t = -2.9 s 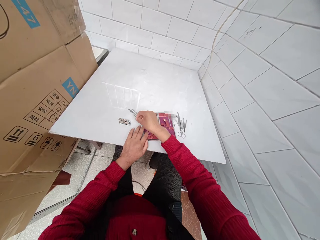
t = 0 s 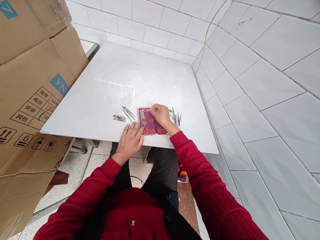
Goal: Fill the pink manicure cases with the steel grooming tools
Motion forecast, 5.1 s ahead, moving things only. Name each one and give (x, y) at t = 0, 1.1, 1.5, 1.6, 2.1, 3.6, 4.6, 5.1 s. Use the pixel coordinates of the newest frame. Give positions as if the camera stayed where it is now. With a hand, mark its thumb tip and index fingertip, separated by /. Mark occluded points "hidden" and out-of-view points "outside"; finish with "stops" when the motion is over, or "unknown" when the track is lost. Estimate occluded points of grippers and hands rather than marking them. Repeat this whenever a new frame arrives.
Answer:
flat steel cuticle pusher: (130, 112) (130, 112) (125, 111) (124, 111) (130, 105) (151, 107) (155, 109) (156, 110)
right hand: (151, 110)/(150, 113) (131, 111)/(133, 112) (130, 113)/(131, 111) (130, 113)/(131, 111) (136, 110)/(135, 111) (148, 106)/(149, 104) (150, 105)/(150, 109) (152, 103)/(148, 109)

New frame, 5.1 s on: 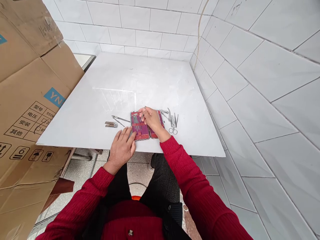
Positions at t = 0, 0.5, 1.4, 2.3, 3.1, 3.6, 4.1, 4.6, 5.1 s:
flat steel cuticle pusher: (142, 115) (143, 115) (142, 116) (140, 120) hidden hidden hidden (139, 122) (139, 122)
slim steel tweezers: (118, 122) (118, 122) (118, 122) (118, 122) (118, 122) (117, 120) (118, 117) (142, 116) (145, 114)
right hand: (142, 107)/(139, 113) (143, 111)/(143, 106) (142, 109)/(140, 108) (143, 112)/(140, 115) (126, 122)/(127, 125) (122, 122)/(121, 123) (126, 120)/(125, 122) (140, 119)/(140, 110) (144, 117)/(142, 105)

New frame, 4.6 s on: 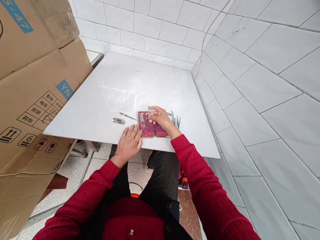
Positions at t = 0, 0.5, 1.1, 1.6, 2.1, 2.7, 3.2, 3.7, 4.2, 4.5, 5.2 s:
long steel nail file: (129, 117) (129, 117) (129, 117) (129, 117) (129, 117) (127, 119) (129, 112) (147, 111) (151, 111) stops
right hand: (148, 117)/(148, 109) (151, 117)/(150, 105) (150, 115)/(146, 108) (153, 114)/(146, 113) (136, 116)/(136, 117) (132, 118)/(131, 119) (134, 117)/(132, 117) (145, 115)/(146, 115) (150, 113)/(150, 115) (152, 110)/(150, 113) (150, 111)/(151, 111)

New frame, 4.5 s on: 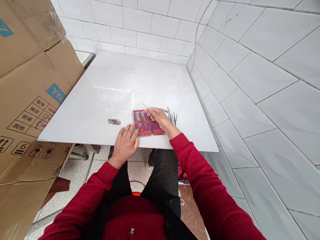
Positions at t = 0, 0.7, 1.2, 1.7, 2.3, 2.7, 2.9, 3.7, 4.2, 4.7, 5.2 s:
right hand: (147, 109)/(145, 112) (145, 110)/(146, 110) (143, 111)/(145, 109) (145, 110)/(144, 104) (145, 112)/(144, 109) (145, 113)/(145, 108) (145, 114)/(145, 110) (146, 110)/(143, 104) stops

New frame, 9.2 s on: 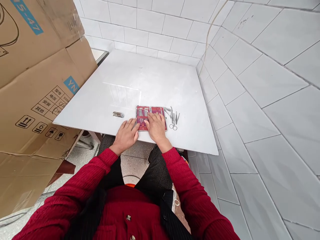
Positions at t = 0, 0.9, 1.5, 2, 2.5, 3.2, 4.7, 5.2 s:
steel nail clipper: (118, 115) (118, 115) (119, 117) (126, 119) (146, 124) (147, 126) hidden hidden
left hand: (137, 132)/(140, 124) (130, 141)/(135, 134) (119, 140)/(124, 135) (122, 136)/(126, 132) (133, 132)/(137, 127) stops
right hand: (145, 120)/(146, 115) (120, 115)/(122, 118) (121, 117)/(123, 118) (127, 121)/(129, 119) (150, 127)/(149, 125) (150, 128)/(150, 128) (122, 114)/(123, 113) (120, 114)/(122, 115)

